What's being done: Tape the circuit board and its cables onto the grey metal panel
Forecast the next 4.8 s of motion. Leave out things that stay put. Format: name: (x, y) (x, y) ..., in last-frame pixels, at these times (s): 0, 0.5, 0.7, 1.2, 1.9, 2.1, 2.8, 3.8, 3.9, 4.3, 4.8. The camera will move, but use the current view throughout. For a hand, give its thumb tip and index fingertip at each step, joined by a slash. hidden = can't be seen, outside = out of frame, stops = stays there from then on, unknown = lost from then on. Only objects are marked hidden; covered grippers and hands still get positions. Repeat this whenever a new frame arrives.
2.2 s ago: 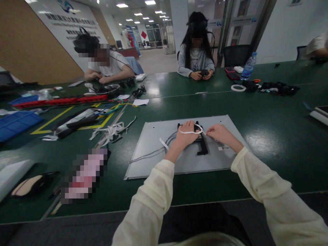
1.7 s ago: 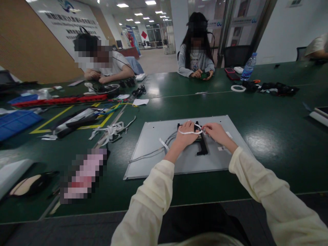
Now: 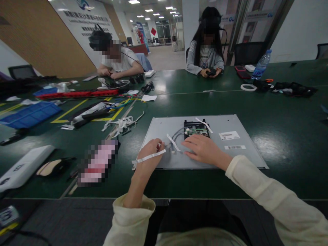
white tape strip: (152, 156) (158, 166) (159, 166) (158, 167) (158, 167) (156, 167) (161, 167) (164, 164) (165, 164) (163, 160) (161, 159)
left hand: (164, 144)/(163, 147) (176, 153)/(174, 146) (176, 154)/(174, 146) (171, 151)/(174, 147) (170, 152)/(174, 144) (169, 150)/(172, 142) (174, 152)/(177, 142) (175, 154)/(175, 140) (174, 152)/(173, 138) (171, 148)/(169, 138) (172, 148)/(169, 138)
right hand: (186, 153)/(182, 146) (183, 152)/(182, 152) (186, 148)/(184, 148) (187, 145)/(183, 144) (185, 144)/(182, 143) (185, 145)/(182, 145) (183, 149)/(181, 149) (181, 159)/(176, 153) (182, 158)/(177, 153) (183, 158)/(178, 154) (185, 160)/(181, 157)

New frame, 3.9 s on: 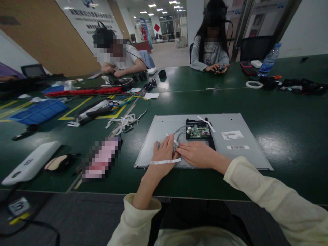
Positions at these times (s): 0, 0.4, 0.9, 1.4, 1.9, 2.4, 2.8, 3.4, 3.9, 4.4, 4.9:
white tape strip: (165, 162) (163, 159) (162, 158) (162, 160) (170, 160) (210, 140) (214, 142) stops
left hand: (175, 151)/(174, 137) (171, 146)/(170, 136) (173, 146)/(170, 136) (173, 146)/(169, 135) (180, 150)/(177, 132) (188, 149)/(187, 136) (216, 156)/(214, 143) (215, 157)/(212, 144) (212, 156)/(206, 139) stops
right hand: (182, 157)/(177, 152) (184, 157)/(179, 152) (186, 159)/(181, 156) (189, 150)/(183, 147) (183, 158)/(181, 154) (220, 137)/(218, 137) (220, 139)/(218, 139) (217, 140)/(219, 137) (222, 140)/(222, 137) (225, 140)/(220, 137) (221, 145)/(216, 136)

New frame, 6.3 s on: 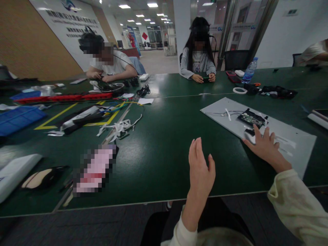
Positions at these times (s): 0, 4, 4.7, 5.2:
grey metal panel: (261, 130) (273, 125) stops
circuit board in black frame with grey cables: (252, 120) (222, 119) (207, 137) (203, 137)
white tape strip: (260, 117) (231, 109) (214, 127) (208, 128)
white tape strip: (228, 114) (194, 125) (174, 149) (171, 148)
white tape strip: (251, 133) (232, 136) (218, 153) (215, 147)
left hand: (208, 156)/(200, 139) (210, 156)/(207, 141) (213, 139)/(213, 124) (211, 145)/(204, 128)
right hand: (243, 138)/(255, 127) (230, 121)/(230, 120) (214, 135)/(212, 133) (221, 128)/(220, 121)

